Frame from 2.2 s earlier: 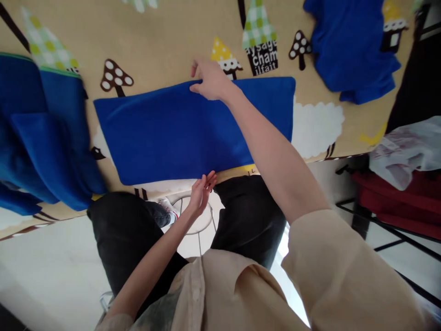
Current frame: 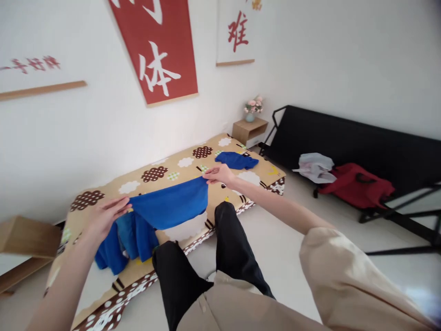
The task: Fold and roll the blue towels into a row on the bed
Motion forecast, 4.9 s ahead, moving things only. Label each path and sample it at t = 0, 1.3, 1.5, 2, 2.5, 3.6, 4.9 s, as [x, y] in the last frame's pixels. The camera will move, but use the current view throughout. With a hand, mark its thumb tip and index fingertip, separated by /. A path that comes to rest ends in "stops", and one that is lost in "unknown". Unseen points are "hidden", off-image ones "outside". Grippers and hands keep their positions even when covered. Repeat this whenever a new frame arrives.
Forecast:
blue towel: [171, 203] [186, 206] [186, 205] [188, 209] [188, 207] [188, 203] [185, 211]
left hand: [129, 201]/[127, 198] [174, 229]/[172, 231] [174, 229]/[173, 230] [177, 241]/[175, 241] [174, 208]/[172, 212] [169, 196]/[167, 196] unknown
right hand: [200, 176]/[205, 174] [205, 214]/[208, 213] [208, 215]/[210, 212] [214, 222]/[217, 218] [200, 197]/[202, 197] [195, 184]/[195, 184] [195, 258]/[193, 258]

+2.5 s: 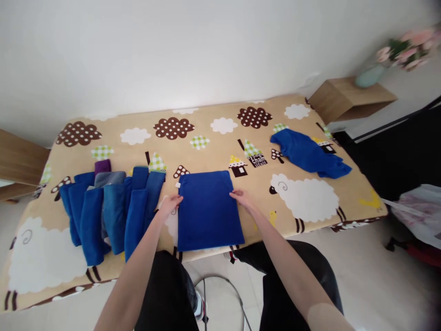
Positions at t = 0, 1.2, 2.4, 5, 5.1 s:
blue towel: [208, 209] [208, 196] [205, 225] [206, 213] [206, 212]
left hand: [186, 196]/[182, 197] [183, 171]/[181, 168] unknown
right hand: [229, 193]/[232, 193] [227, 166]/[226, 164] [201, 324]/[197, 310] [239, 241]/[238, 235] [238, 242]/[238, 234]

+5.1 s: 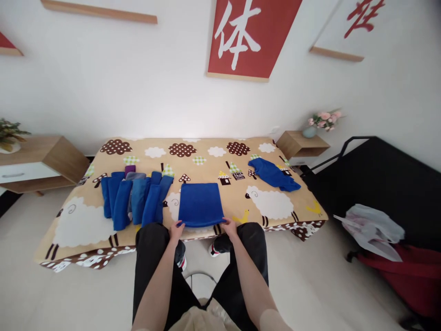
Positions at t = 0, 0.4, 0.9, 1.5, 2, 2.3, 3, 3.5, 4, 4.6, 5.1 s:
right hand: [221, 224]/[221, 219] [222, 217]/[222, 216] [224, 216]/[224, 215] [224, 216]/[224, 216] [224, 216]/[222, 212] [219, 224]/[218, 216] [223, 220]/[219, 215] [226, 227]/[220, 223] [226, 216]/[226, 217] stops

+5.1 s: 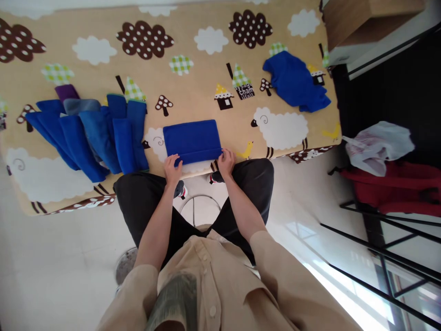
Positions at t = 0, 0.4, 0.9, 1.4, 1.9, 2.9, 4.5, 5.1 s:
blue towel: [192, 142] [191, 142] [192, 143] [193, 146] [193, 146] [192, 144] [185, 150] [177, 141]
left hand: [180, 162]/[180, 158] [182, 167]/[181, 154] [169, 163]/[169, 154] [167, 155]/[169, 161] [167, 155]/[169, 160] [171, 157]/[178, 150] [184, 150]/[185, 157] [161, 126]/[156, 124]
right hand: [222, 156]/[221, 151] [218, 160]/[215, 148] [220, 152]/[220, 145] [223, 145]/[224, 146] [223, 146]/[225, 146] [219, 146]/[211, 144] [203, 147]/[197, 135] unknown

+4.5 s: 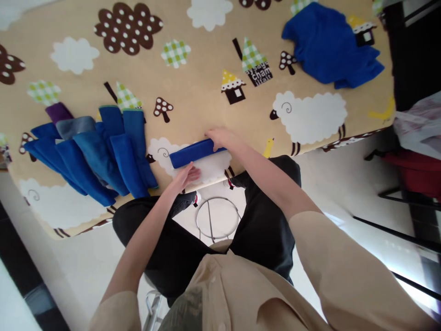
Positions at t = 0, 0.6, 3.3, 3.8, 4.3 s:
blue towel: [193, 153] [182, 145] [145, 136] stops
left hand: [192, 160]/[194, 166] [163, 140]/[156, 136] unknown

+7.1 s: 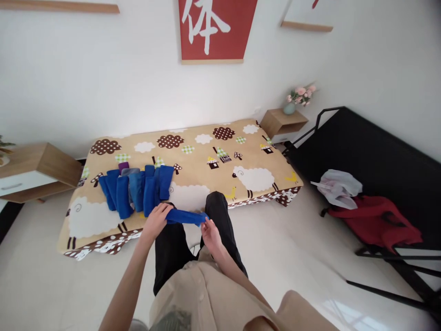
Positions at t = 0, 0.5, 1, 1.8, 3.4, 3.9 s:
blue towel: [185, 217] [182, 209] [171, 238] [166, 243] [166, 203] [214, 174]
left hand: [163, 217]/[174, 209] [164, 210]/[170, 202] [172, 217]/[171, 221] unknown
right hand: [206, 218]/[209, 219] [205, 211]/[212, 197] [192, 219]/[202, 202] [182, 229]/[179, 228] [240, 181]/[236, 179] [284, 171]/[280, 169]

